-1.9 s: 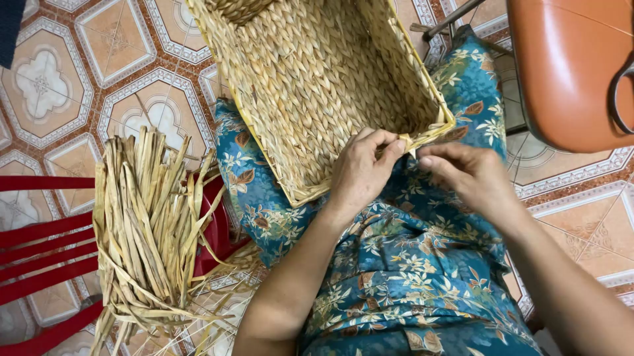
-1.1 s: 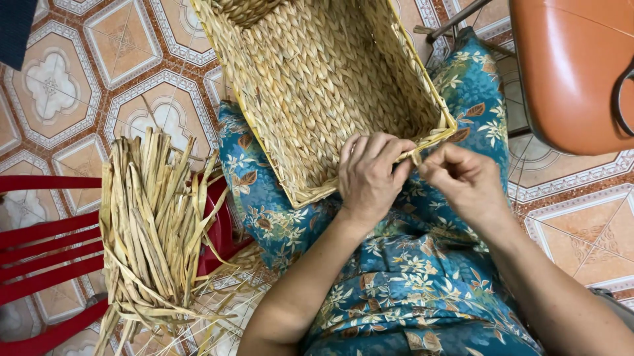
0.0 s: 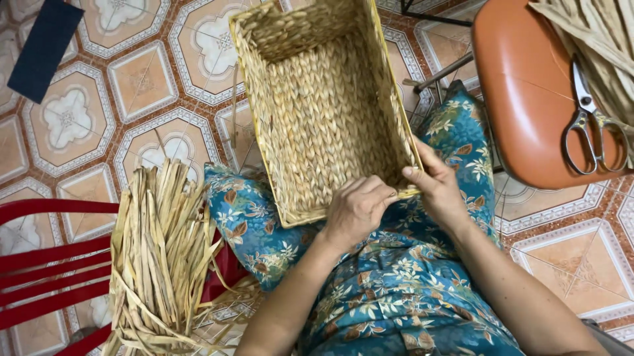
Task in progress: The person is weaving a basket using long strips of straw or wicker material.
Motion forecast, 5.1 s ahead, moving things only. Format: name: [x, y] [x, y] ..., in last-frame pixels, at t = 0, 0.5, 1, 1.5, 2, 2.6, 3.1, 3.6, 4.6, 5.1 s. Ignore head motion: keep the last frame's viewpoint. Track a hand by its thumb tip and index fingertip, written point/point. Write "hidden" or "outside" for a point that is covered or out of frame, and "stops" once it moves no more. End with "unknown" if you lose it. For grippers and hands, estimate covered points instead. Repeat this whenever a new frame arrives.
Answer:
rectangular woven basket: [323, 111] [323, 105] [323, 109] [340, 113] [341, 114] [329, 100] stops
long pale straw strip: hidden hidden hidden outside outside [440, 93] [248, 156] [274, 178] [295, 181] [298, 186]
large metal scissors: [588, 119] [588, 119] [588, 119] [588, 119] [588, 119] [588, 119] [603, 102] [575, 120] [501, 169] [502, 174]
left hand: [395, 198]/[393, 194] [393, 191]/[384, 193] [395, 198]/[390, 196] [403, 195]/[395, 195] [388, 185]/[387, 171] [352, 62]/[373, 62] [254, 117]/[268, 107] [347, 146]/[354, 134] [375, 172]/[378, 164] [383, 174]/[386, 169]
right hand: [404, 170]/[406, 138] [408, 171]/[413, 146] [418, 170]/[413, 149] outside outside [572, 119]/[577, 102] [604, 134]/[621, 125] unknown

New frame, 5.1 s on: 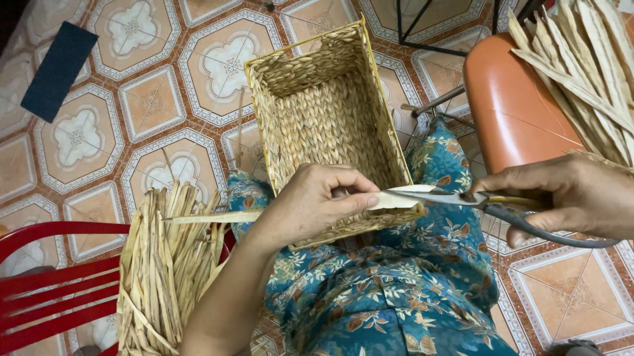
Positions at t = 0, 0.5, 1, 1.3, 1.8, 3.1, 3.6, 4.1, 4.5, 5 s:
long pale straw strip: [297, 210] [328, 197] [389, 216] [401, 218] [397, 216] [405, 209] [447, 222] [437, 226] [467, 203] [458, 221]
large metal scissors: [482, 202] [489, 203] [414, 194] [411, 194] [407, 190] [547, 170] stops
left hand: [374, 201]/[377, 196] [361, 159]/[364, 151] [387, 160]/[380, 156] [387, 161]/[380, 158] [387, 162]/[379, 160] [419, 207]/[423, 197] [353, 222]/[353, 220] [374, 227]/[375, 223] [373, 207]/[374, 199] [384, 221]/[386, 209]
right hand: [522, 232]/[480, 191] [466, 217]/[468, 158] [389, 223]/[413, 169] [385, 224]/[407, 169] [392, 219]/[407, 171] [502, 194]/[499, 165] unknown

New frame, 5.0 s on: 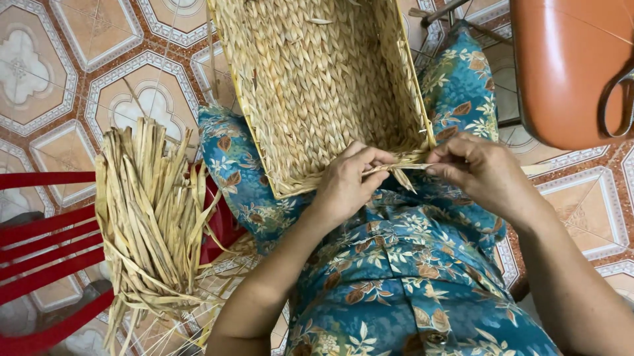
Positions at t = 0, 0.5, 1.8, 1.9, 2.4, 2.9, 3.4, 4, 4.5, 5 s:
long pale straw strip: [475, 168] [473, 169] [470, 196] [480, 211] [374, 56] [410, 58] [405, 69] [388, 73] [376, 112] [373, 111]
left hand: [387, 172]/[389, 158] [396, 175]/[391, 161] [388, 162]/[378, 159] [389, 161]/[379, 158] [396, 162]/[385, 164] [397, 155]/[387, 159] [395, 156]/[385, 158] [402, 171]/[390, 162] [391, 167]/[392, 151] [395, 161]/[391, 157]
right hand: [434, 170]/[435, 163] [423, 173]/[431, 163] [459, 208]/[457, 190] [474, 208]/[466, 202] [378, 41]/[373, 47] [425, 15]/[427, 11] [409, 88]/[398, 86] [393, 102]/[403, 101] [394, 133]/[399, 126] [415, 180]/[414, 172]

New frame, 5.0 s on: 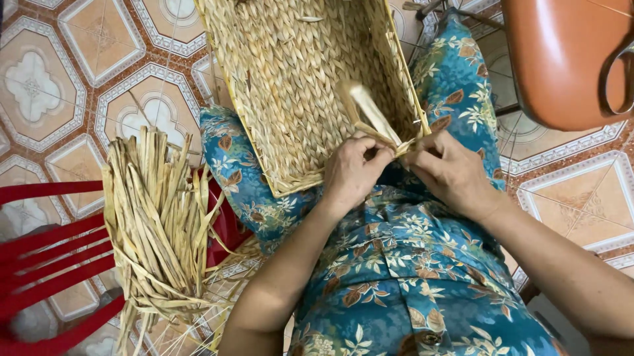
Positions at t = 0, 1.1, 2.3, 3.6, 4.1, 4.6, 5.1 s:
long pale straw strip: [365, 104] [507, 235] hidden [364, 97] [378, 93] [391, 236] [507, 226]
right hand: [412, 169]/[410, 161] [423, 206]/[418, 195] unknown

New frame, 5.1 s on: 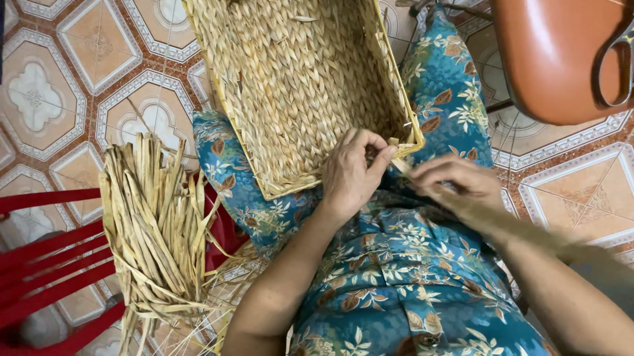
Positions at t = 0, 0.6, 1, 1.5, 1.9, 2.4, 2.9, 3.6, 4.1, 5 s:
long pale straw strip: [505, 223] [507, 185] [387, 53] [407, 48] [421, 63] [402, 68] [431, 57] [418, 62] [407, 77] [397, 107]
left hand: [392, 149]/[379, 149] [386, 161]/[392, 148] [399, 158]/[381, 144] [405, 148]/[387, 151] [405, 159]/[391, 146] [404, 157]/[387, 141] [408, 156]/[395, 145] [405, 157]/[391, 143] stops
right hand: [429, 187]/[424, 182] [479, 177]/[481, 174] [389, 18]/[393, 19] [447, 6]/[428, 4] [421, 44]/[419, 66] [397, 46]/[393, 59] [432, 45]/[422, 58] [415, 97]/[408, 87] [405, 116]/[401, 90] [418, 131]/[410, 100]

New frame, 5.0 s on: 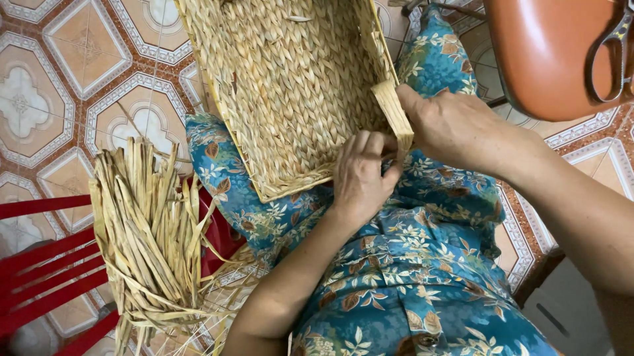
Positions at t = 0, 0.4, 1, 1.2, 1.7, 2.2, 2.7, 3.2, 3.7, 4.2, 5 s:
long pale straw strip: [392, 107] [389, 102] [389, 129] [395, 103] [378, 94] [383, 96] [385, 96] [428, 207] [462, 240] [521, 215] hidden
left hand: [400, 156]/[387, 147] [401, 158]/[386, 143] [395, 154]/[385, 145] [396, 151]/[388, 146] [396, 146]/[388, 146] [397, 148]/[391, 144] [398, 149]/[390, 143] [399, 149]/[385, 144] [398, 146]/[385, 143] [391, 157]/[400, 144] [404, 158]/[392, 144]
right hand: [414, 129]/[405, 100] [404, 133]/[401, 111] [406, 139]/[399, 121] [403, 146]/[404, 126] [415, 161]/[414, 154] [411, 157]/[409, 156] [414, 157]/[411, 160] [474, 265]/[470, 267] [439, 221]/[427, 204] [530, 233]/[507, 208] unknown

